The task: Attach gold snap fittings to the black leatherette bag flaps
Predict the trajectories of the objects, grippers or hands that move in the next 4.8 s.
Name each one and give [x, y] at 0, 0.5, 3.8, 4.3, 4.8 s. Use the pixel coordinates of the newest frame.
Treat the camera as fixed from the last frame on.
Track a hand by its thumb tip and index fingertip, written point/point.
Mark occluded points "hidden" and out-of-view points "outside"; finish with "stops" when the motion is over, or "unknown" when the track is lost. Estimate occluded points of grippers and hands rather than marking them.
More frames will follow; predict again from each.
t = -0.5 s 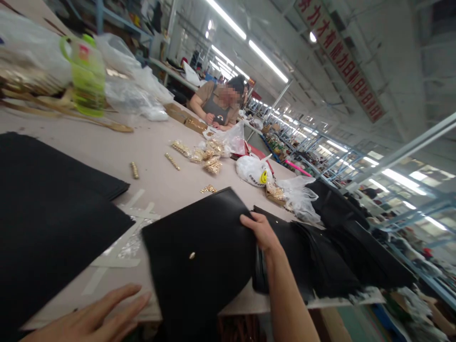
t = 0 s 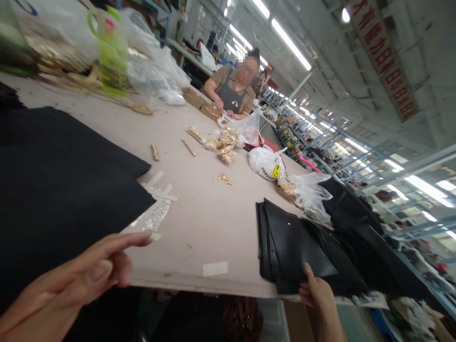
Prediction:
black leatherette flap: [296, 245] [286, 230] stops
black leatherette flap: [57, 195] [57, 195] hidden hidden [181, 229]
right hand: [310, 264]/[314, 275] [179, 284]/[181, 271] [220, 181]/[218, 185] [217, 180]/[214, 180] [216, 189]/[214, 193]

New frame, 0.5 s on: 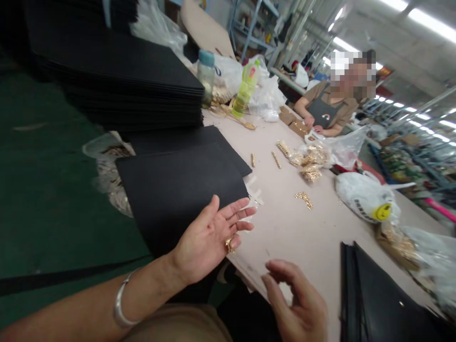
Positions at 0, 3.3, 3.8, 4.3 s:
black leatherette flap: [178, 190] hidden hidden [268, 235]
right hand: [271, 279]/[272, 269] [302, 196]/[298, 199] [298, 194]/[294, 193] [299, 203]/[295, 206]

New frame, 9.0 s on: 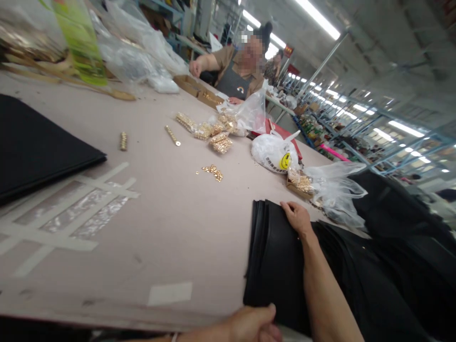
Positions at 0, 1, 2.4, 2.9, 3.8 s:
black leatherette flap: [289, 266] [270, 237] stops
black leatherette flap: [36, 147] [36, 147] [36, 147] [36, 147] [26, 221]
left hand: [274, 297]/outside [17, 200]/[88, 188] unknown
right hand: [282, 200]/[282, 206] [53, 263]/[69, 246] outside unknown

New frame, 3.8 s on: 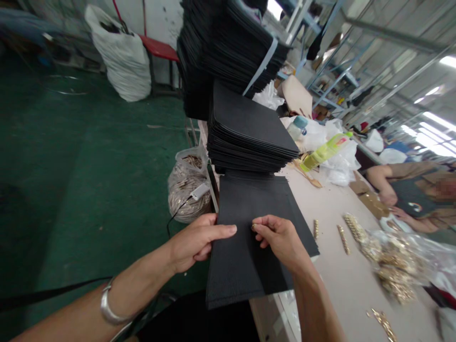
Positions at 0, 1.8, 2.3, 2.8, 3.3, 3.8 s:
black leatherette flap: [253, 239] outside outside outside outside outside
gold snap fitting: [254, 226] hidden hidden hidden outside outside
left hand: [239, 229]/[234, 233] outside unknown

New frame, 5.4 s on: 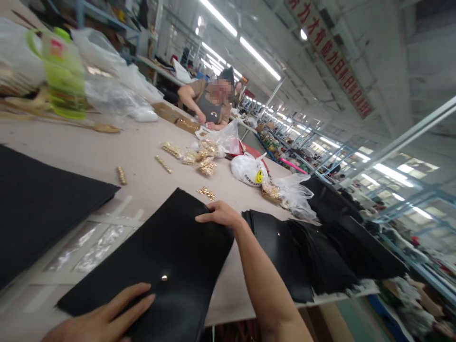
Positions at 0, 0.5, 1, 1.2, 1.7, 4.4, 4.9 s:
black leatherette flap: [167, 266] [295, 248] [268, 230] stops
black leatherette flap: [39, 204] [39, 204] [39, 204] [39, 204] [39, 204] [152, 266] hidden
handful of gold snap fittings: hidden [116, 319] [111, 319] [99, 325] hidden hidden hidden
gold snap fitting: [164, 278] [284, 230] [280, 231] stops
right hand: [196, 220]/[201, 219] [301, 257]/[310, 263] [219, 303]/[223, 288] [117, 332]/[111, 312] outside [205, 210]/[199, 209] [195, 190]/[192, 192]

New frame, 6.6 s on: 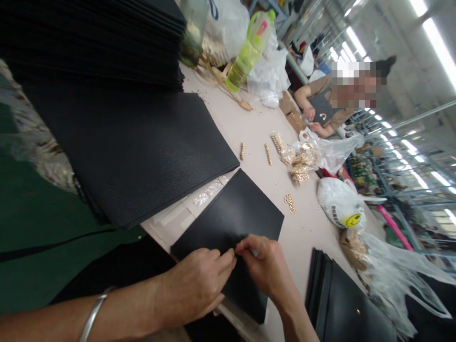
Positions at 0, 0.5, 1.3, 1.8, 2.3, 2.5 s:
black leatherette flap: [234, 233] [230, 233] [227, 231] [355, 286] outside outside
gold snap fitting: [235, 253] [235, 253] [230, 242] [327, 250] [375, 328] [375, 328]
left hand: [227, 296]/[237, 264] [227, 295]/[237, 263] [211, 271]/[235, 265] unknown
right hand: [245, 250]/[237, 255] [240, 247]/[239, 244] [259, 204]/[268, 193] [410, 321]/[403, 328] outside outside

